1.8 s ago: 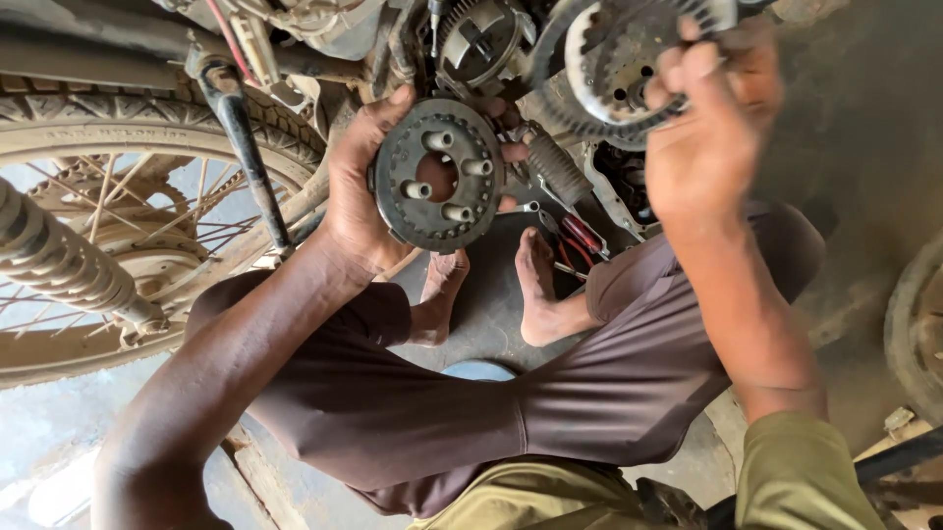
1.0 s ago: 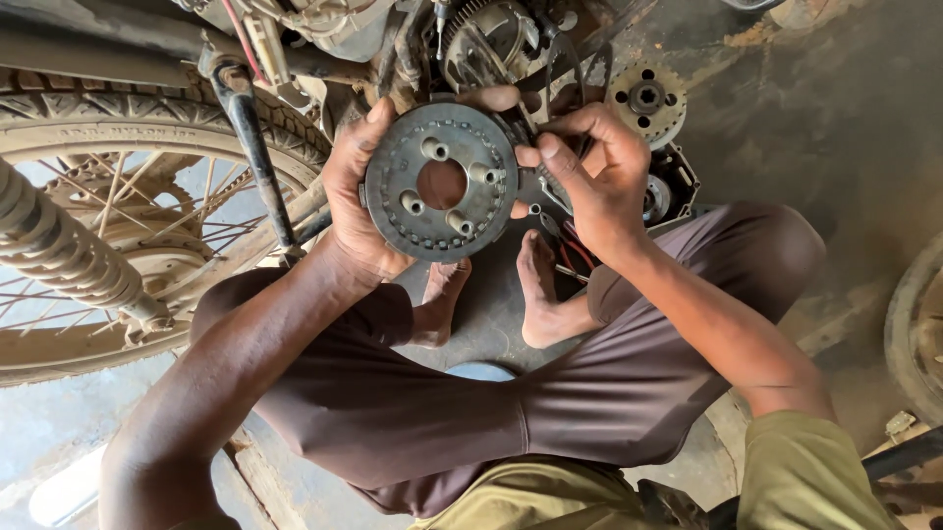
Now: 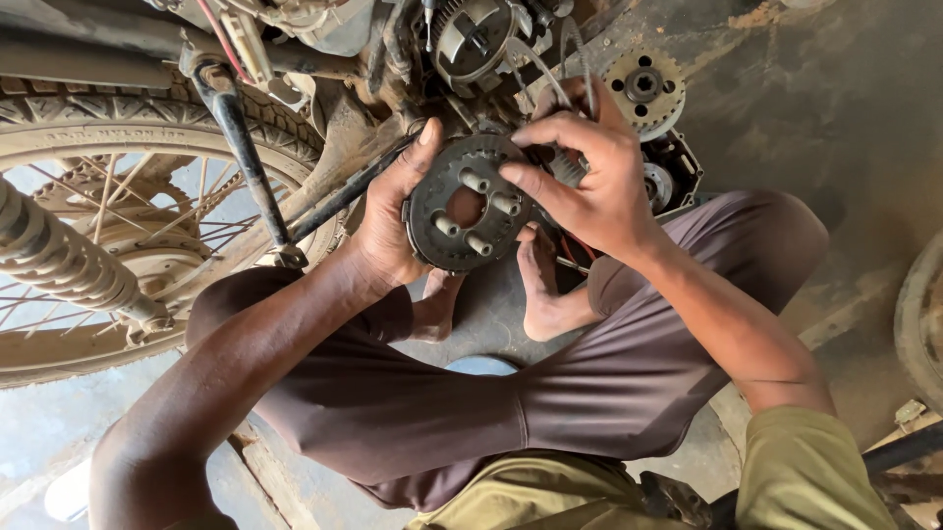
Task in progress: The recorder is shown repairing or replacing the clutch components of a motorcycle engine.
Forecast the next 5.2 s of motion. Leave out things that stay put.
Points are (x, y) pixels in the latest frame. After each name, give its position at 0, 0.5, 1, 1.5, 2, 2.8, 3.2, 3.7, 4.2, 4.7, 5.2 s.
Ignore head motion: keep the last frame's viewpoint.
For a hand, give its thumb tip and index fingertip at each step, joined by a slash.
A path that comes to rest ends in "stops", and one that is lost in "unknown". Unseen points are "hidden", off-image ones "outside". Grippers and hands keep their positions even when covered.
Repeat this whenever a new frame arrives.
grey clutch pressure plate with four posts: (469, 203) (445, 175) (432, 165) (476, 206) (478, 203) (445, 171) (447, 174) (426, 158) (416, 167) (432, 193) (439, 194)
bunch of ring-shaped clutch plates: (550, 103) (526, 129) (597, 86) (544, 117) (539, 113) (608, 66) (591, 72) (563, 105) (593, 103) (528, 155) (528, 175)
left hand: (423, 122)/(497, 159) (382, 92)/(496, 111) (363, 78)/(478, 90) (448, 123)/(517, 154) (435, 114)/(504, 146) (386, 92)/(493, 104) (389, 91)/(506, 110) (350, 65)/(477, 78) (374, 78)/(462, 99) (384, 104)/(502, 146) (385, 96)/(517, 145)
right hand: (504, 177)/(520, 141) (567, 142)/(575, 134) (645, 64)/(647, 25) (513, 167)/(515, 134) (529, 154)/(532, 142) (697, 43)/(679, 46) (614, 79)/(621, 69) (592, 79)/(573, 49) (575, 124)/(588, 36) (561, 217)/(491, 91) (550, 259)/(481, 128)

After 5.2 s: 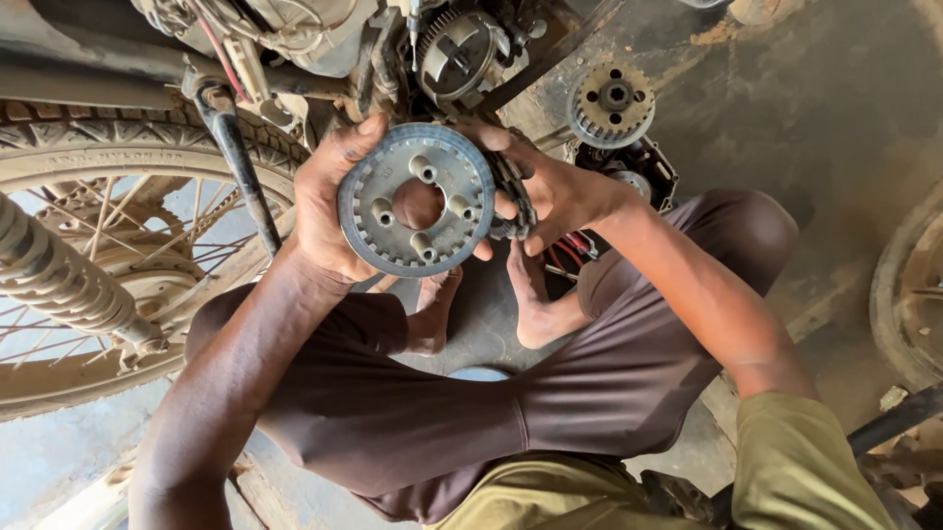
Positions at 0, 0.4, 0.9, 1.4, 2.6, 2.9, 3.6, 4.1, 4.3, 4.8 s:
grey clutch pressure plate with four posts: (417, 200) (417, 202) (416, 201) (407, 198) (409, 206) (412, 207) (417, 205) (418, 204) (414, 196) (378, 185)
bunch of ring-shaped clutch plates: (504, 180) (501, 181) (490, 165) (492, 170) (489, 170) (494, 171) (495, 164) (494, 165) (488, 159) (493, 125)
left hand: (360, 110)/(489, 151) (368, 118)/(479, 150) (377, 127)/(485, 161) (355, 122)/(485, 151) (368, 153)/(479, 172) (376, 150)/(484, 168) (385, 151)/(483, 162) (385, 151)/(482, 158) (378, 143)/(477, 146) (318, 129)/(455, 100)
right hand: (530, 260)/(456, 137) (525, 256)/(473, 141) (524, 200)/(453, 148) (536, 197)/(455, 136) (515, 194)/(461, 163) (516, 180)/(466, 170) (503, 182)/(457, 160) (502, 177)/(459, 162) (497, 174)/(462, 157) (531, 166)/(496, 172)

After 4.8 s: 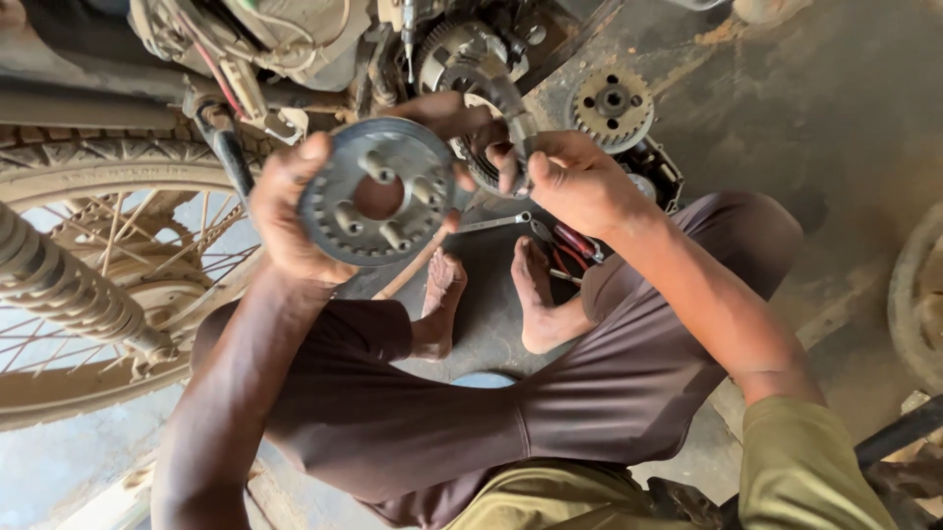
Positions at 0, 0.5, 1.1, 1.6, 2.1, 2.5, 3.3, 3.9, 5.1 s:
grey clutch pressure plate with four posts: (377, 191) (354, 175) (345, 184) (354, 185) (361, 197) (378, 189) (373, 169) (396, 195) (414, 209)
bunch of ring-shaped clutch plates: (494, 130) (551, 132) (525, 118) (526, 109) (518, 117) (513, 112) (495, 112) (516, 123) (515, 141)
left hand: (315, 139)/(453, 107) (261, 94)/(409, 78) (262, 125)/(422, 118) (279, 124)/(426, 117) (301, 136)/(431, 127) (335, 130)/(445, 124) (337, 89)/(420, 98) (339, 161)/(469, 133) (373, 180)/(491, 156)
right hand: (532, 169)/(498, 177) (651, 167)/(618, 209) (629, 134)/(593, 168) (627, 112)/(584, 135) (611, 101)/(570, 134) (596, 81)/(572, 97) (575, 84)/(544, 105) (593, 74)/(556, 94) (563, 87)/(539, 117)

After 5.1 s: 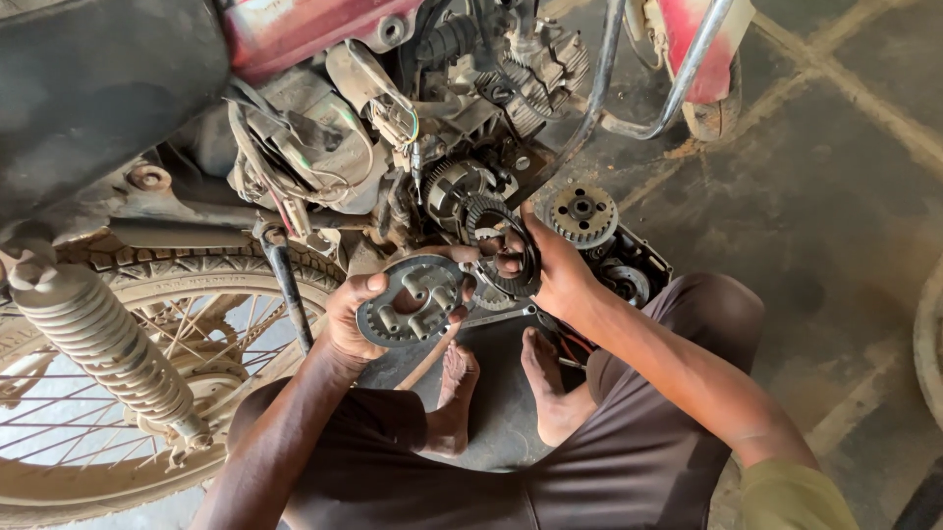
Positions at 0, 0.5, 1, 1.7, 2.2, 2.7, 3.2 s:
grey clutch pressure plate with four posts: (410, 300) (395, 297) (397, 300) (402, 306) (415, 318) (419, 320) (420, 325)
bunch of ring-shaped clutch plates: (500, 247) (485, 260) (490, 265) (490, 261) (495, 274) (493, 278) (487, 282)
left hand: (377, 281)/(469, 259) (361, 280)/(455, 253) (358, 282)/(455, 254) (368, 291)/(461, 246) (387, 304)/(475, 273) (394, 308)/(481, 280) (395, 320)/(481, 280)
right hand: (532, 205)/(517, 228) (507, 217)/(487, 233) (490, 242)/(480, 236) (493, 243)/(482, 247) (493, 248)/(488, 251) (500, 250)/(492, 261) (493, 255)/(480, 263)

